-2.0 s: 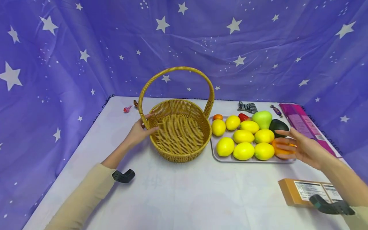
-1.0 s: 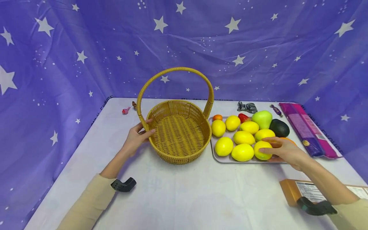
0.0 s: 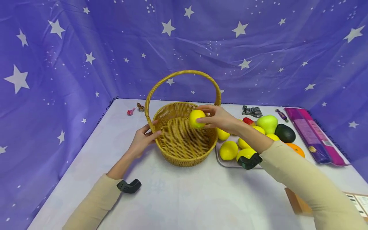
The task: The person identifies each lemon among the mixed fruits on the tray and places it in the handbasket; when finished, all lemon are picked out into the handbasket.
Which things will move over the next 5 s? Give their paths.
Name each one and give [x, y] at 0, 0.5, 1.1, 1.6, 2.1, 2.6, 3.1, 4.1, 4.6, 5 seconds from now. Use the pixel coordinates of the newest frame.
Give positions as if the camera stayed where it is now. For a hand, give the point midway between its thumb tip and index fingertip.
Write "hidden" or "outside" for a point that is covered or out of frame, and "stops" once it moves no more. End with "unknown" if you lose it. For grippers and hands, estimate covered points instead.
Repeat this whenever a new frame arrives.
yellow lemon: [197, 119] [170, 118] [164, 130] [167, 129] stops
yellow lemon: [246, 155] [246, 155] [246, 155] [246, 155] [246, 155] [246, 155] [251, 154] [244, 135] [208, 121] [187, 127]
right hand: [198, 114] [168, 115] [161, 127] [167, 123] [198, 120] [243, 140] [252, 152] [247, 132] [210, 117] [186, 124]

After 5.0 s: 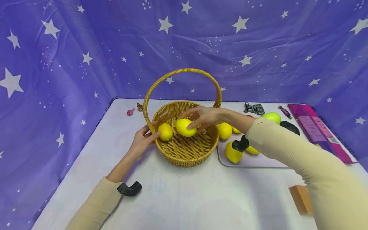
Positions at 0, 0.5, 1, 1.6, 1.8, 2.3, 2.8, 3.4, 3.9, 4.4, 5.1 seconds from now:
yellow lemon: [186, 128] [171, 140] [168, 143] stops
yellow lemon: [233, 153] [233, 153] [233, 153] [233, 153] [233, 153] [235, 148] [231, 152] [231, 136] [210, 128] [184, 150] [177, 152]
right hand: [185, 124] [170, 138] [173, 138] [211, 130] [225, 133] [232, 145] [231, 150] [234, 133] [212, 125] [185, 147] [180, 148]

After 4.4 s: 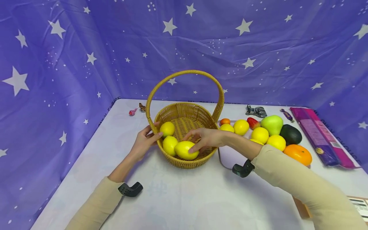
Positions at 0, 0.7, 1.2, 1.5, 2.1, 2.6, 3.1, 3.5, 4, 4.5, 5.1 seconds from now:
yellow lemon: [186, 151] [179, 153] stops
yellow lemon: [256, 142] [256, 142] [256, 142] [256, 142] [256, 142] [252, 154] [249, 140] [227, 126] [200, 144] [198, 153] [198, 150]
right hand: [187, 147] [182, 149] [202, 130] [233, 124] [259, 137] [250, 149] [248, 136] [226, 120] [198, 141] [195, 151] [211, 130]

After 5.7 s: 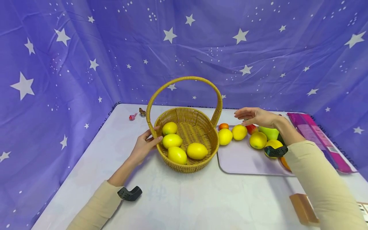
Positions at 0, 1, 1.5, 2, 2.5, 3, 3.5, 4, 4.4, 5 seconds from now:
yellow lemon: [239, 132] [239, 126] [223, 124] [193, 135] [188, 144] stops
right hand: [241, 120] [239, 125] [225, 122] [192, 134] [187, 145] [200, 131] [250, 119] [286, 130] [276, 138] [266, 145]

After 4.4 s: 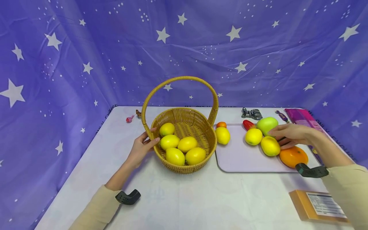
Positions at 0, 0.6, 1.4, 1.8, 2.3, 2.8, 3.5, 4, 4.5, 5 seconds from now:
yellow lemon: [270, 146] [265, 146] [225, 124] [190, 125] [182, 129] [178, 131] [178, 128] stops
yellow lemon: [254, 137] [254, 137] [254, 137] [254, 137] [254, 137] [254, 137] [254, 137] [254, 137] [268, 149] [264, 143]
right hand: [273, 134] [264, 143] [225, 120] [190, 122] [180, 128] [180, 129] [210, 118] [260, 127] [269, 146] [262, 143]

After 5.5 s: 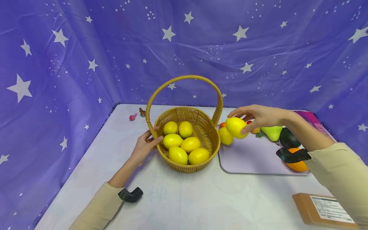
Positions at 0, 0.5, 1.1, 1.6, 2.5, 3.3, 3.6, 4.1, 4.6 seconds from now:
yellow lemon: [237, 127] [202, 129] [195, 130] stops
yellow lemon: [226, 136] [226, 136] [226, 136] [226, 136] [226, 136] [231, 130] [227, 123] [201, 133] [203, 139]
right hand: [237, 127] [200, 127] [195, 130] [197, 123] [238, 126] [234, 125] [229, 119] [200, 130] [201, 136]

